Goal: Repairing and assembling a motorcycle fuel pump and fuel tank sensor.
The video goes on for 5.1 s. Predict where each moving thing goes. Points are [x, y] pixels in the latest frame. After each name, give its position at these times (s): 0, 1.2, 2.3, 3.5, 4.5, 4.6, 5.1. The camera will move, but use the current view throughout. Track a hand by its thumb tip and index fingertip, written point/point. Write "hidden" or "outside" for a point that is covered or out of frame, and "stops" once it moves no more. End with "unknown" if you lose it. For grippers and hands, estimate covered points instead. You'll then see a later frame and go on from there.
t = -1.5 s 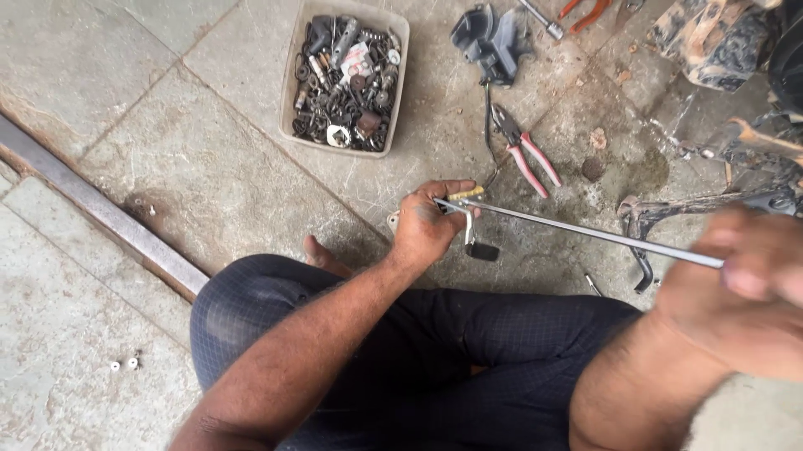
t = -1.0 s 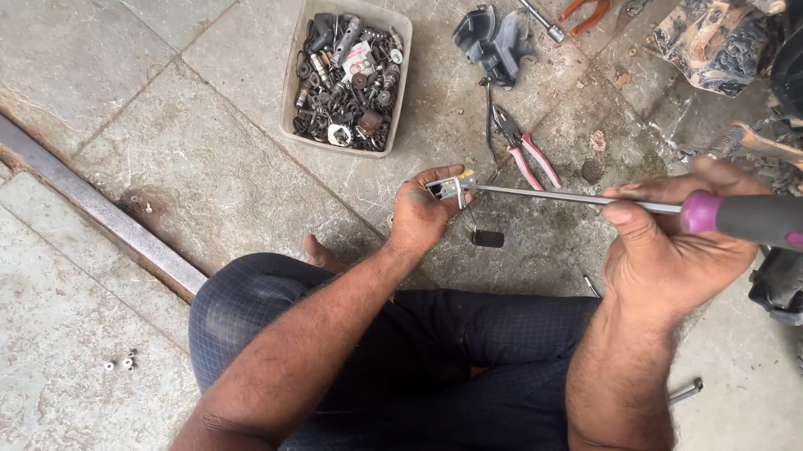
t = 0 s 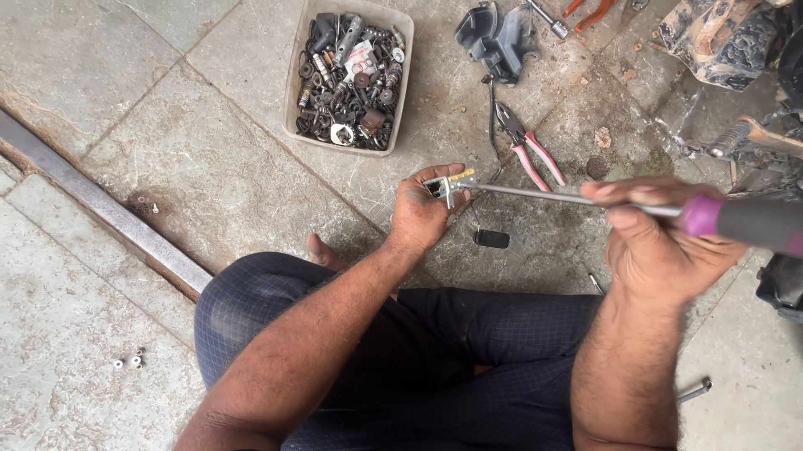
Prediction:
long screwdriver with grey and purple handle: [665, 210] [673, 188] [754, 187] [541, 160] [567, 180] stops
fuel tank sensor assembly with metal bracket and black float: [453, 187] [455, 184] [468, 198] [459, 186] [457, 194] [449, 189] [450, 190]
left hand: [471, 197]/[465, 174] [472, 193]/[466, 170] [478, 194]/[481, 172] [476, 170]/[471, 174] [464, 165]/[455, 175] [457, 164]/[452, 173] [446, 160]/[454, 169]
right hand: [633, 206]/[655, 191] [647, 192]/[667, 166] [713, 189]/[725, 170] [531, 172]/[536, 168] [480, 165]/[478, 157] [501, 153]/[500, 148] [506, 195]/[511, 190]

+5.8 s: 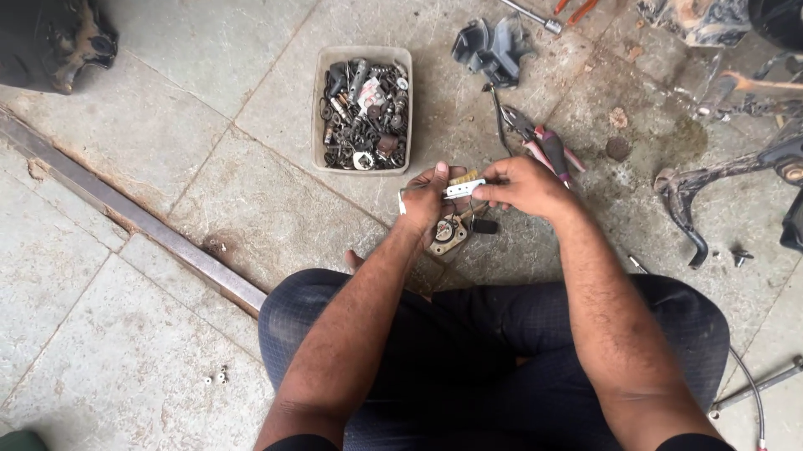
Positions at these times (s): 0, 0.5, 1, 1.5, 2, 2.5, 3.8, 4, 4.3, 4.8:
fuel tank sensor assembly with metal bracket and black float: [459, 194] [467, 181] [467, 179] [463, 178] [465, 181] [474, 181] [472, 182] [477, 186] stops
left hand: [442, 164]/[463, 173] [452, 193]/[460, 163] [456, 189]/[460, 162] [462, 182]/[454, 167] [466, 177]/[465, 176] [468, 180]/[470, 180] [467, 181]/[466, 175] [471, 185]/[472, 177] [479, 195]/[479, 182] [475, 197]/[481, 181]
right hand: [479, 190]/[480, 190] [493, 168]/[492, 171] [494, 166]/[492, 169] [504, 149]/[498, 143] [508, 152]/[500, 147] [501, 153]/[497, 143] [499, 159]/[493, 154] [501, 160]/[495, 156] [501, 167]/[493, 167] [500, 161]/[492, 159]

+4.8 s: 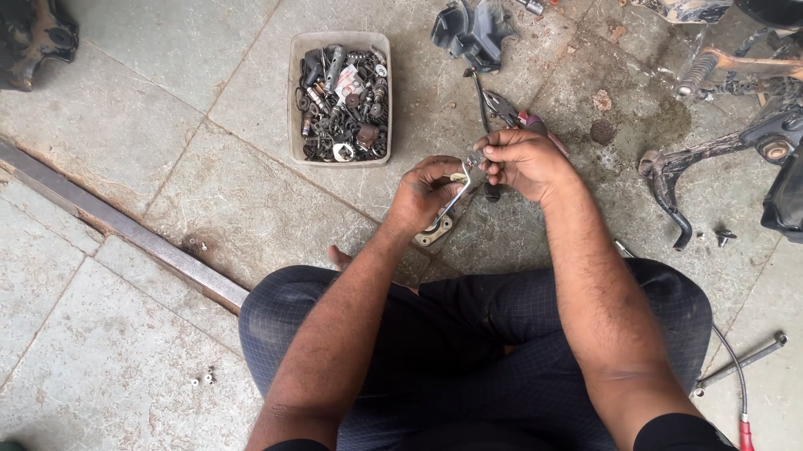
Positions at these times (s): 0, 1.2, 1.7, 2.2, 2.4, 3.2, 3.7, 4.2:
fuel tank sensor assembly with metal bracket and black float: [464, 182] [451, 163] [444, 158] [442, 160] [444, 159] [459, 178] [452, 171] [450, 177]
left hand: [463, 188]/[469, 171] [441, 174]/[441, 165] [434, 163]/[436, 161] [432, 166]/[430, 159] [432, 186]/[437, 143] [462, 195]/[461, 172] [456, 184]/[443, 176] [436, 179]/[437, 168]
right hand: [488, 149]/[479, 148] [479, 139]/[472, 132] [470, 142]/[463, 133] [467, 144]/[460, 136] [472, 140]/[466, 133] [473, 140]/[467, 132] [464, 170]/[456, 138] [460, 174]/[453, 162]

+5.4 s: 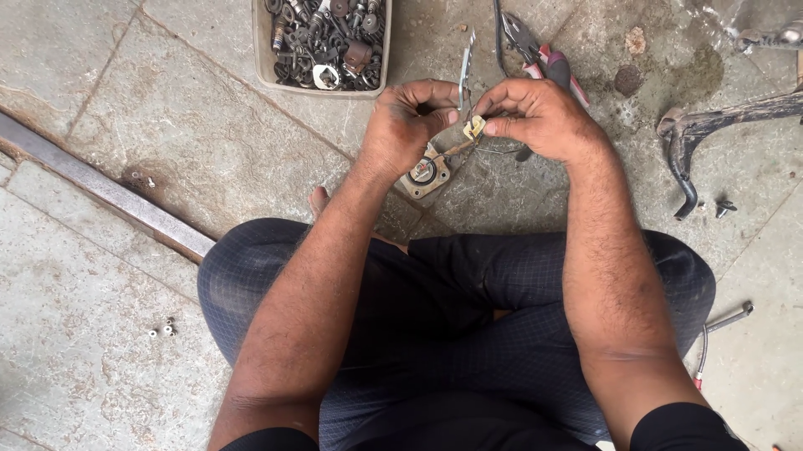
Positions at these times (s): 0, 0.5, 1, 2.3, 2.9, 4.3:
fuel tank sensor assembly with metal bracket and black float: [470, 127] [471, 129] [469, 131] [474, 123] [469, 129] [475, 151]
left hand: [458, 112]/[464, 99] [455, 113]/[457, 111] [454, 121]/[457, 106] [444, 126]/[448, 110] [433, 123]/[454, 106] [456, 127]/[474, 123]
right hand: [484, 124]/[479, 110] [487, 129]/[478, 114] [484, 132]/[477, 114] [489, 119]/[481, 107] [435, 173]/[437, 191] [484, 196]/[477, 211]

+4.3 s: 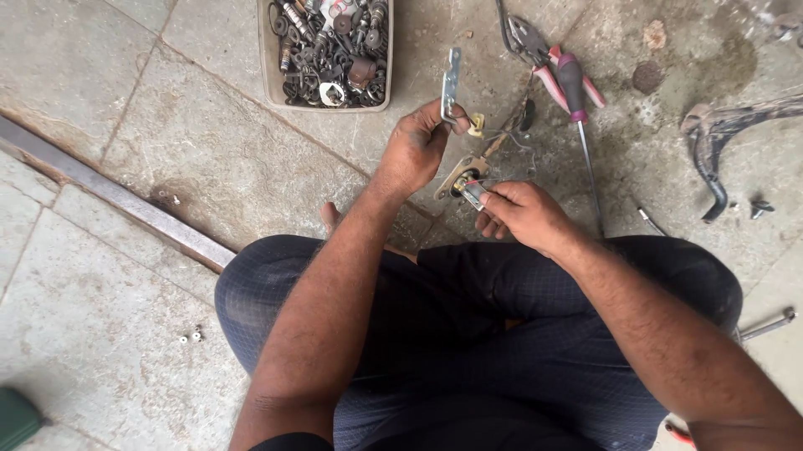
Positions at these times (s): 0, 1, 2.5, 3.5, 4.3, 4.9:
long screwdriver with grey and purple handle: [581, 125] [581, 125] [581, 125] [577, 98] [700, 157] [639, 132]
fuel tank sensor assembly with metal bracket and black float: [470, 150] [462, 148] [468, 120] [451, 117] [466, 122] [473, 124]
left hand: [448, 128]/[465, 122] [446, 116]/[455, 98] [463, 154]/[463, 113] [447, 144]/[449, 143] [461, 151]/[464, 147] [472, 150]/[474, 148]
right hand: [483, 195]/[478, 210] [483, 194]/[476, 212] [486, 153]/[475, 165] [555, 100]/[576, 85] outside/[784, 150] outside/[747, 119]

